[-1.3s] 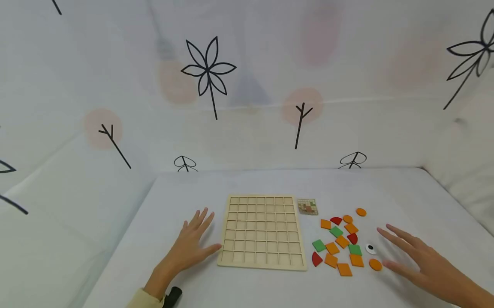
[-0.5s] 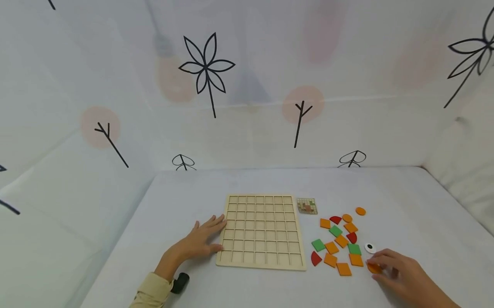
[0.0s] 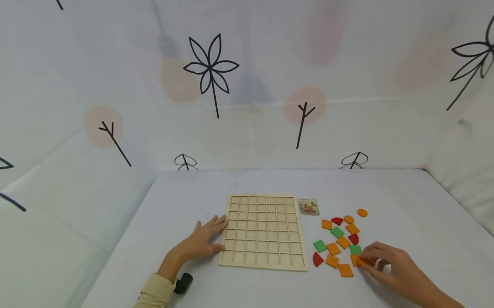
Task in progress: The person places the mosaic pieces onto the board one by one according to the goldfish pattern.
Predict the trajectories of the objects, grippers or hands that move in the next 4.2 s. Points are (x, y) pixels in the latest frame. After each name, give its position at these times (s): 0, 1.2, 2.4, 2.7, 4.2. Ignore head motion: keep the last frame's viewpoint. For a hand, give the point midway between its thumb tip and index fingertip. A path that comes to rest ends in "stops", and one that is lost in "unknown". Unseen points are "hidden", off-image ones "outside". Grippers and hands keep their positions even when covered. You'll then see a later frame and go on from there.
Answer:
orange round mosaic piece: (365, 261) (287, 224) (236, 213) (231, 216) (233, 215)
right hand: (367, 266) (292, 228) (240, 216) (238, 218) (316, 217)

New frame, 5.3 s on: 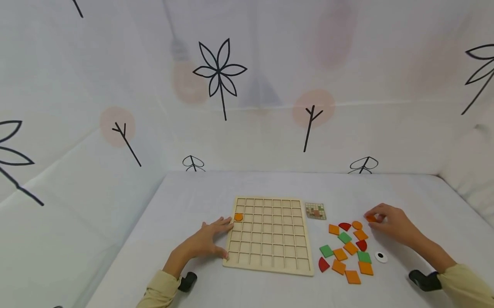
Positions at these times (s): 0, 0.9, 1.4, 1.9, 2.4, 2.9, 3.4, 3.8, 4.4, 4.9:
orange round mosaic piece: (371, 219) (343, 219) (311, 225) (282, 230) (260, 232) (242, 235) (236, 235) stops
right hand: (375, 222) (348, 222) (316, 227) (287, 233) (264, 236) (244, 238) (239, 238) (244, 239) (265, 244) (293, 239)

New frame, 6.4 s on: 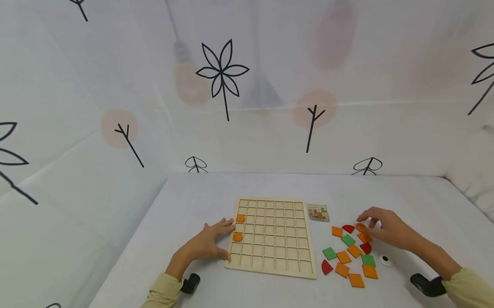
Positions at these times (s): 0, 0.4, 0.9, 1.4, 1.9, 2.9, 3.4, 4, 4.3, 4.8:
orange round mosaic piece: (360, 227) (360, 227) (357, 226) (332, 228) (306, 237) (262, 248) (249, 250) stops
right hand: (368, 228) (366, 232) (361, 229) (336, 231) (311, 239) (265, 251) (252, 254) (253, 252) (257, 252) (277, 251)

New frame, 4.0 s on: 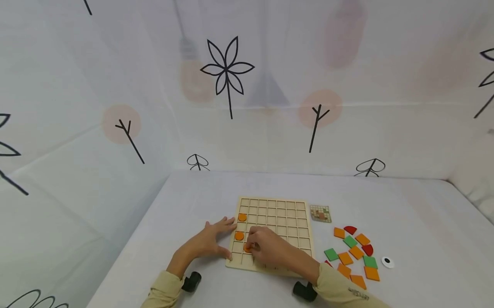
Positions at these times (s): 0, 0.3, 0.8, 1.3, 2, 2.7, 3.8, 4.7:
red quarter-circle mosaic piece: (350, 229) (350, 229) (350, 229) (350, 229) (350, 229) (350, 229) (346, 225) (310, 220)
right hand: (254, 251) (259, 251) (279, 251) (301, 244) (339, 234) (358, 232) (353, 229) (319, 224)

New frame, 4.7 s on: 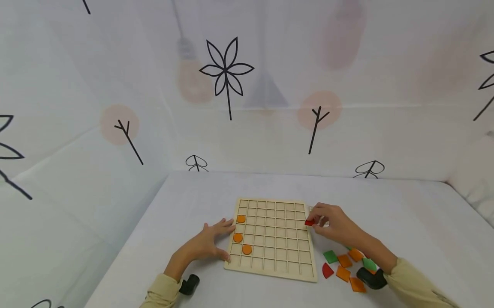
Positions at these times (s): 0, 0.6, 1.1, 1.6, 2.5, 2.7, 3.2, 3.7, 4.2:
red quarter-circle mosaic piece: (310, 222) (285, 221) (266, 222) (260, 222) stops
right hand: (319, 226) (293, 224) (275, 225) (267, 225) (287, 230) (298, 232) (323, 236) (346, 249) (360, 260)

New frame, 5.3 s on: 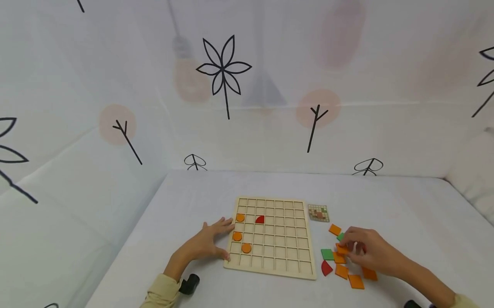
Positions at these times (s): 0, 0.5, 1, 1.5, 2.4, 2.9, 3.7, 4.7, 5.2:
orange square mosaic piece: (343, 250) (319, 245) (299, 244) (282, 238) (259, 229) stops
right hand: (348, 253) (327, 247) (307, 246) (288, 240) (267, 232) (266, 233) (303, 241) (377, 258) (391, 264)

